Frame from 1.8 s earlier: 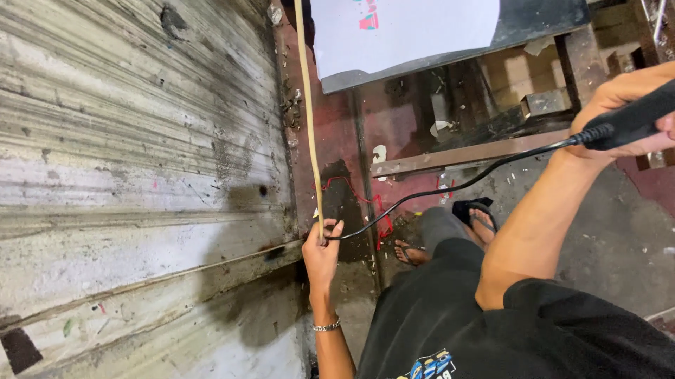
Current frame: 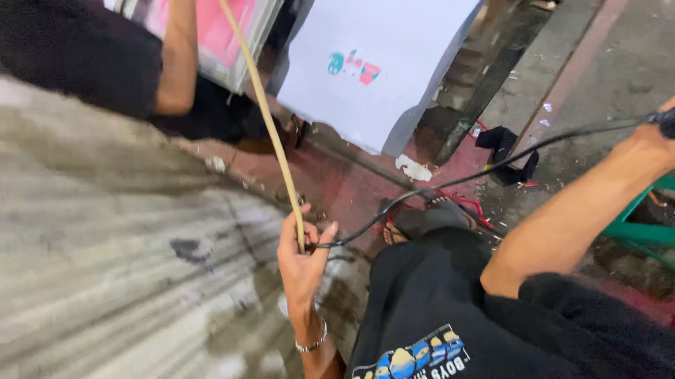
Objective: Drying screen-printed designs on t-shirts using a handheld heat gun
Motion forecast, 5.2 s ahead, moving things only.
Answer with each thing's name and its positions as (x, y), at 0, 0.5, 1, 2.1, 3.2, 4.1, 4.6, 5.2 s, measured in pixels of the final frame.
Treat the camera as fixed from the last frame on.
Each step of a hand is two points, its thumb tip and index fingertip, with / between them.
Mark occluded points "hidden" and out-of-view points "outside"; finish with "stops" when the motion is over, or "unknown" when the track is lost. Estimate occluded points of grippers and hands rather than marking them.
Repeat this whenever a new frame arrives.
black heat gun: hidden outside outside (672, 50) (341, 72) (332, 72) (336, 85) (333, 86)
yellow extension cable: (271, 126) (262, 100) (220, 53) outside outside stops
left hand: (333, 226)/(305, 206) (300, 226)/(309, 204) (227, 91)/(238, 68) (151, 53)/(183, 69) (233, 65)/(215, 77) (244, 65)/(226, 75) stops

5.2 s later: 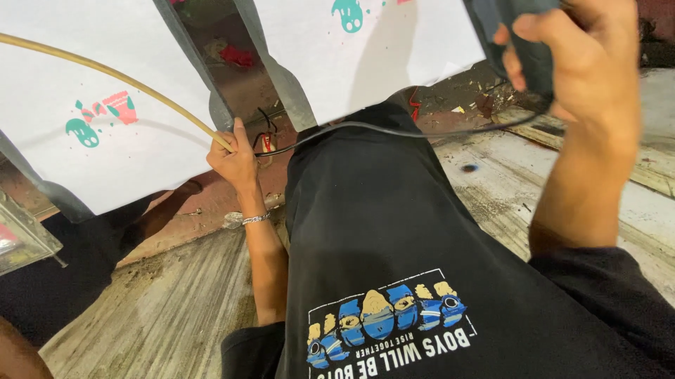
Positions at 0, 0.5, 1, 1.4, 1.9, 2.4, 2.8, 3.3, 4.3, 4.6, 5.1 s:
black heat gun: (517, 21) (488, 26) (458, 25) (459, 29) (460, 31) (428, 71) (474, 51) (506, 31) outside outside outside
yellow extension cable: (124, 78) (129, 82) (129, 79) (152, 89) (146, 88) (156, 93) (140, 86) (126, 79) (64, 55) (33, 48) outside
right hand: (523, 29)/(519, 27) (497, 43)/(491, 38) (470, 50)/(461, 37) (470, 46)/(466, 43) (466, 42)/(466, 49) (455, 105)/(430, 58) (489, 88)/(483, 27) (513, 60)/(500, 24) outside outside (500, 8)/outside

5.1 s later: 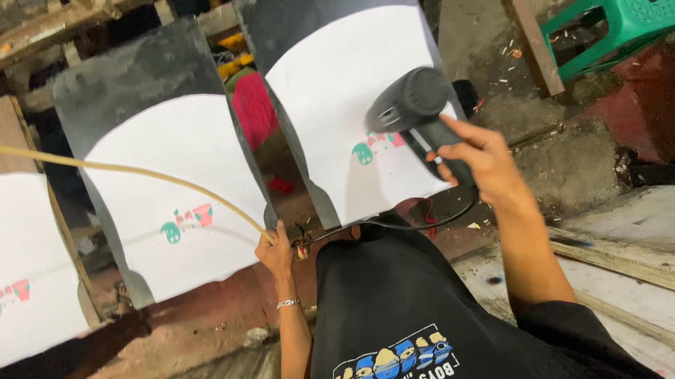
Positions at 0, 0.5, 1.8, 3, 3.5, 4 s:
black heat gun: (419, 114) (454, 100) (163, 224) (136, 236) (142, 248) (131, 234)
yellow extension cable: (146, 173) (143, 173) outside outside outside outside
left hand: (279, 224)/(280, 244) (280, 223)/(279, 242) (98, 318)/(112, 329) (94, 294)/(95, 313) stops
right hand: (443, 150)/(440, 115) (472, 141)/(473, 105) (205, 274)/(184, 220) (159, 300)/(151, 238) (161, 301)/(156, 240) (153, 296)/(150, 237)

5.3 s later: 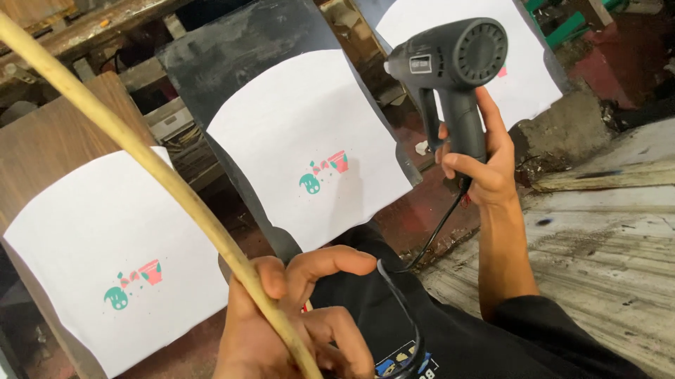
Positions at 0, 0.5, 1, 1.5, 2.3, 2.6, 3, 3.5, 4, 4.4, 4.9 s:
black heat gun: (451, 79) (395, 123) (393, 134) (374, 150) (379, 144) (378, 145) (382, 141) (358, 156) (347, 152) (341, 164) (333, 149)
yellow extension cable: (174, 184) (119, 221) (126, 228) (119, 247) (122, 246) (119, 242) (111, 240) (110, 249) (113, 251) (117, 249) (121, 249)
left hand: outside/(284, 294) (215, 313)/(209, 299) (246, 279)/(239, 302) (253, 279)/(246, 311) (255, 275)/(250, 305) (258, 269)/(256, 295) (253, 266)/(248, 293) (242, 267)/(239, 296) stops
right hand: (446, 155)/(473, 85) (422, 185)/(417, 124) (425, 192)/(408, 130) (412, 200)/(393, 143) (408, 201)/(396, 143) (411, 199)/(397, 143) (411, 195)/(397, 137) (397, 200)/(372, 148) (385, 200)/(360, 147) (380, 205)/(350, 155) (367, 188)/(344, 137)

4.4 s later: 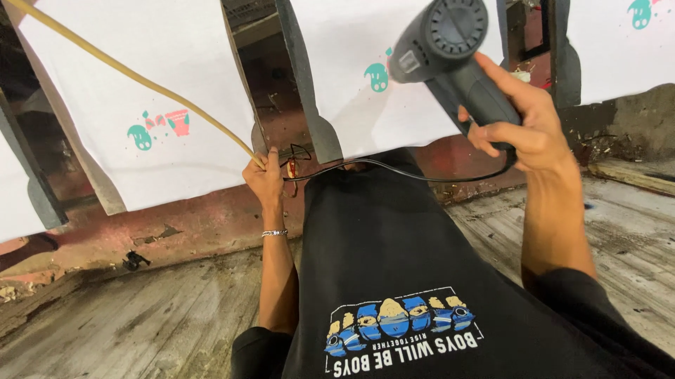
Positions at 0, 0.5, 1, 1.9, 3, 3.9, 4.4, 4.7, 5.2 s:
black heat gun: (448, 58) (446, 33) (461, 28) (476, 71) (496, 27) (487, 69) (477, 72) (446, 75) (484, 52)
yellow extension cable: (142, 81) (146, 82) (147, 84) (154, 89) (142, 86) (143, 88) (142, 86) (138, 81) (128, 74)
right hand: (475, 131)/(467, 49) (466, 104)/(469, 18) (479, 97)/(482, 11) (500, 154)/(507, 72) (514, 98)/(523, 12) (515, 142)/(522, 62) (500, 149)/(508, 68) (487, 147)/(483, 71) (506, 132)/(519, 51)

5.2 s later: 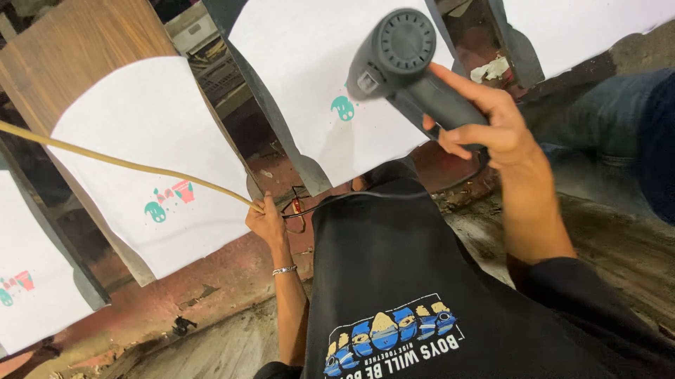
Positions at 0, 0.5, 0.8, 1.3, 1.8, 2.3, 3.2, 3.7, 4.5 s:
black heat gun: (404, 72) (404, 62) (418, 39) (427, 40) (419, 40) (415, 44) (416, 33) (421, 43) (432, 28)
yellow extension cable: (132, 165) (116, 162) (109, 157) (125, 160) (111, 154) (117, 158) (107, 153) (95, 163) (82, 150)
left hand: (267, 195)/(265, 219) (268, 194)/(271, 212) (267, 194)/(271, 212) (267, 194)/(271, 212) (269, 194)/(274, 212) (269, 194)/(273, 212) (265, 195)/(269, 217) (294, 195)/(281, 191) (267, 193)/(269, 216)
right hand: (447, 132)/(434, 62) (419, 130)/(418, 112) (426, 121)/(429, 104) (420, 124)/(427, 108) (415, 123)/(422, 118) (415, 120)/(424, 112) (414, 116)/(424, 116) (426, 111)/(434, 91) (430, 108)/(441, 106)

